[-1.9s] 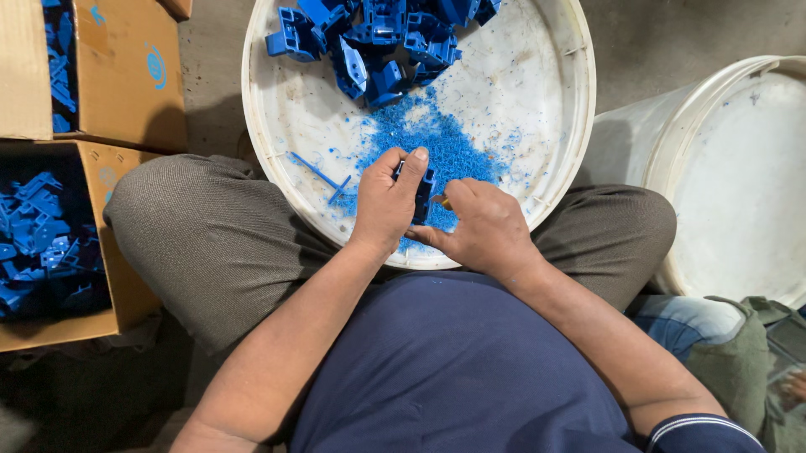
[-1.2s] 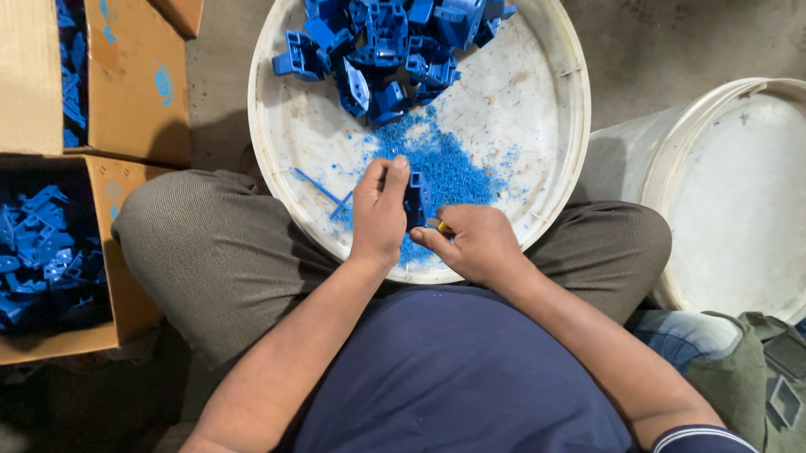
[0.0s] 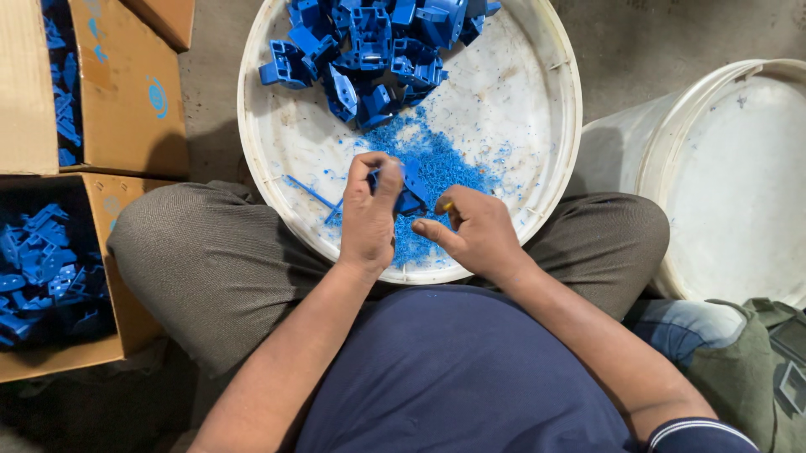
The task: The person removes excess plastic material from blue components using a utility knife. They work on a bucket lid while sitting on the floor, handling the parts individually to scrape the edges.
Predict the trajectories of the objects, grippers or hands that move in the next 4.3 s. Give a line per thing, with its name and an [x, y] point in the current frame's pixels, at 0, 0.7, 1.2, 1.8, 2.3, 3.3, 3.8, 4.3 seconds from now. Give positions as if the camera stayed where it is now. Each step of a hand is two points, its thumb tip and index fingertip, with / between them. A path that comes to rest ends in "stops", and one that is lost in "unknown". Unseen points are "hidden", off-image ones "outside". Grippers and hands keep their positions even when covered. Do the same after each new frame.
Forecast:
blue plastic housing: [403, 190] [412, 202] stops
left hand: [388, 166]/[391, 167] [402, 167]/[399, 187] [403, 168]/[396, 187] [417, 165]/[402, 186] [404, 163]/[398, 189] stops

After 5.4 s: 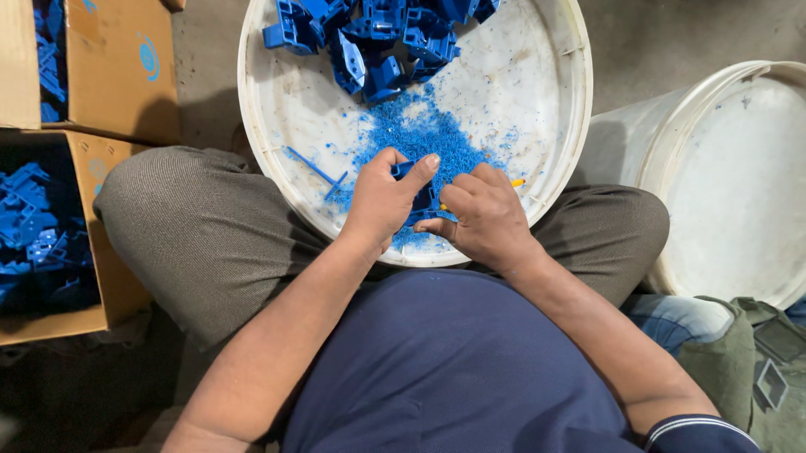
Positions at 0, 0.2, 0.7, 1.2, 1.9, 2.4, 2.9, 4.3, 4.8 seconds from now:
blue plastic housing: [417, 193] [416, 188] [423, 198] [412, 185] [437, 177] [433, 164] [381, 126] [408, 121] [406, 122]
yellow utility knife: [448, 205] [447, 211] [450, 214] [461, 189] [471, 174] [459, 147] [446, 153] [434, 148] [431, 148]
left hand: [434, 159]/[414, 178] [431, 155]/[413, 174] [432, 160]/[422, 175] [406, 155]/[403, 174] [447, 157]/[438, 161] [435, 157]/[435, 155] [401, 92]/[394, 101] [401, 97]/[395, 115] [400, 98]/[395, 117]
right hand: [417, 233]/[451, 212] [417, 232]/[457, 218] [412, 238]/[457, 220] [424, 215]/[434, 179] [450, 190]/[465, 182] [442, 154]/[439, 153] [450, 164]/[439, 141] [442, 166]/[436, 153] [444, 166]/[436, 152]

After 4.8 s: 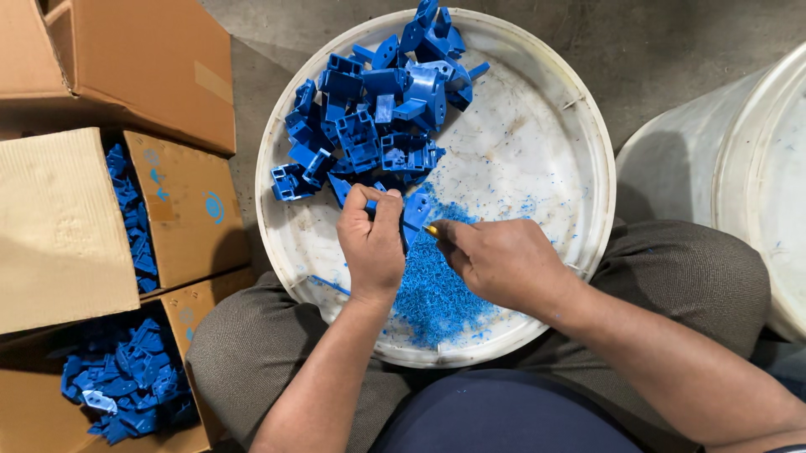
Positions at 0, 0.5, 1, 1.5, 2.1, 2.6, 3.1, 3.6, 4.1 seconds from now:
blue plastic housing: [403, 213] [404, 213] [405, 209] [406, 206] [404, 219] [405, 222] [404, 221] [403, 221] [407, 234]
yellow utility knife: [432, 230] [432, 228] [438, 228] [445, 208] [429, 242] [433, 247] [431, 242] [425, 257] [472, 218]
left hand: [392, 192]/[391, 212] [392, 192]/[391, 212] [393, 191]/[391, 206] [396, 190]/[398, 180] [398, 197]/[396, 208] [395, 202]/[393, 214] [395, 202]/[393, 214] [392, 204]/[390, 215] [401, 212]/[396, 219]
right hand: [446, 248]/[440, 231] [442, 246]/[438, 226] [447, 243]/[452, 231] [453, 228]/[438, 216] [444, 257]/[440, 246] [443, 261]/[438, 248] [439, 257]/[441, 247] [436, 274]/[430, 257] [462, 242]/[460, 239]

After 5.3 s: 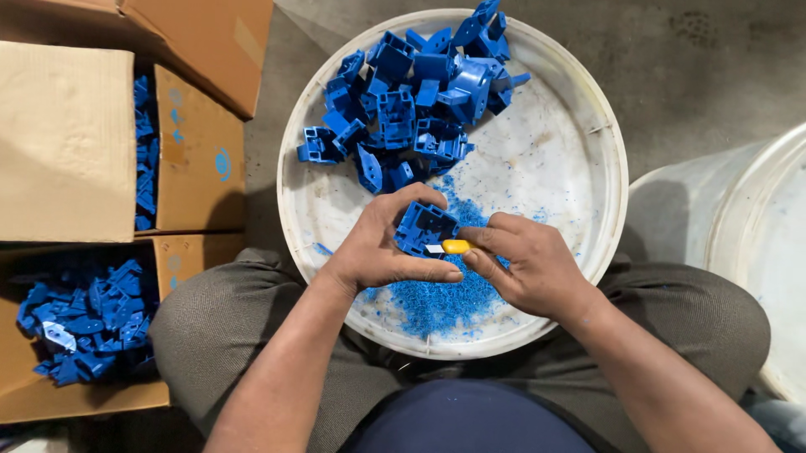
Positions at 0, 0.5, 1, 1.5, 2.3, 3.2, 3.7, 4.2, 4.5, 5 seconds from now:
yellow utility knife: [455, 247] [455, 250] [452, 249] [453, 245] [458, 226] stops
left hand: [452, 283]/[444, 216] [454, 281]/[454, 225] [464, 276]/[455, 222] [469, 263]/[451, 220] [478, 249]/[445, 207] [465, 257]/[447, 209] [466, 255]/[446, 208] [463, 245]/[441, 202] [455, 246]/[440, 203] [454, 248]/[443, 205]
right hand: [468, 257]/[464, 238] [461, 262]/[465, 243] [462, 258]/[467, 241] [465, 258]/[465, 238] [464, 246]/[464, 236] [463, 245]/[468, 228] [463, 246]/[466, 228] [469, 232]/[470, 240] [470, 231]/[477, 238] [467, 238]/[482, 245]

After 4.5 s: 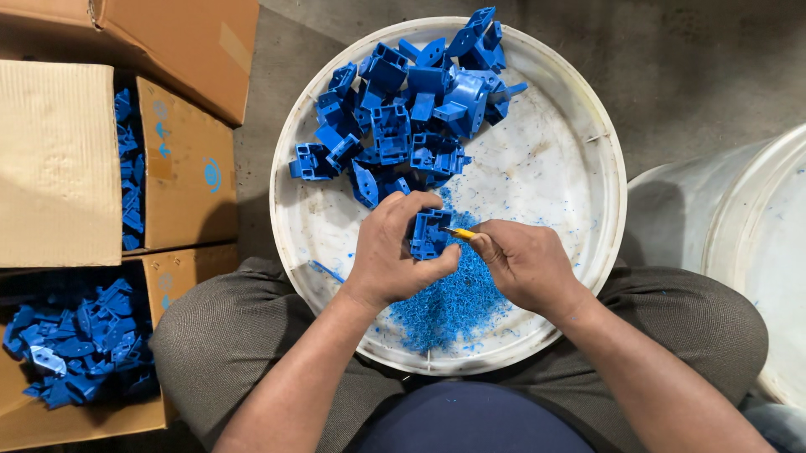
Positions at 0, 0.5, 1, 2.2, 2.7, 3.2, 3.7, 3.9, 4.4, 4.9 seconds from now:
yellow utility knife: [463, 234] [459, 236] [456, 239] [455, 233] [450, 238] [457, 226] [461, 217] [461, 226] stops
left hand: [454, 253]/[437, 209] [453, 255]/[440, 210] [456, 256]/[442, 213] [480, 260]/[445, 215] [475, 253]/[444, 218] [473, 246]/[439, 206] [485, 250]/[447, 213] [479, 252]/[443, 210] [473, 258]/[447, 208] [473, 254]/[443, 205]
right hand: [468, 237]/[476, 242] [465, 242]/[480, 249] [460, 250]/[454, 231] [465, 234]/[465, 254] [464, 245]/[471, 252] [467, 243]/[460, 221] [469, 239]/[460, 222] [465, 237]/[453, 225] [469, 239]/[461, 221] [466, 242]/[466, 220]

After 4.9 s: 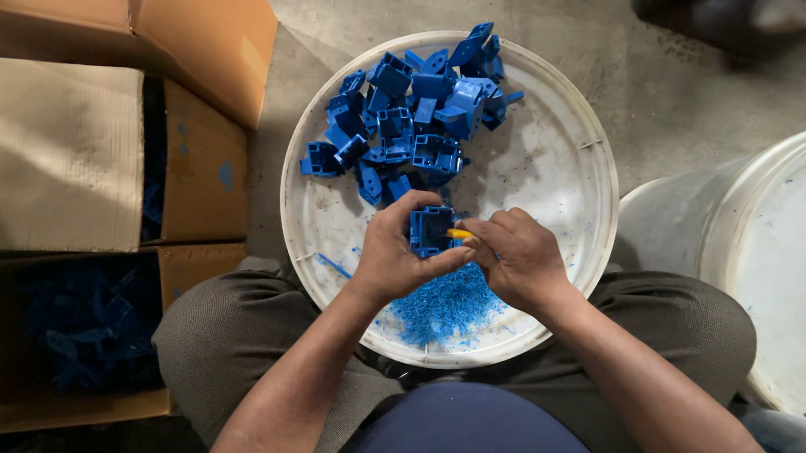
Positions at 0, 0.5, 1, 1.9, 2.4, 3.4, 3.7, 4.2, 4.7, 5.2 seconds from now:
blue plastic housing: [432, 230] [429, 231] [429, 234] [428, 236] [430, 249] [422, 249] stops
yellow utility knife: [460, 234] [455, 235] [455, 238] [454, 241] [445, 254] [440, 263] stops
left hand: [470, 255]/[442, 209] [467, 253]/[443, 214] [465, 257]/[442, 216] [467, 261]/[442, 222] [454, 271]/[444, 227] [443, 283]/[440, 243] [446, 286]/[443, 241] stops
right hand: [464, 245]/[464, 224] [469, 242]/[457, 225] [468, 248]/[455, 224] [463, 255]/[452, 235] [454, 257]/[457, 266] [453, 274]/[455, 259] [452, 276]/[456, 254] stops

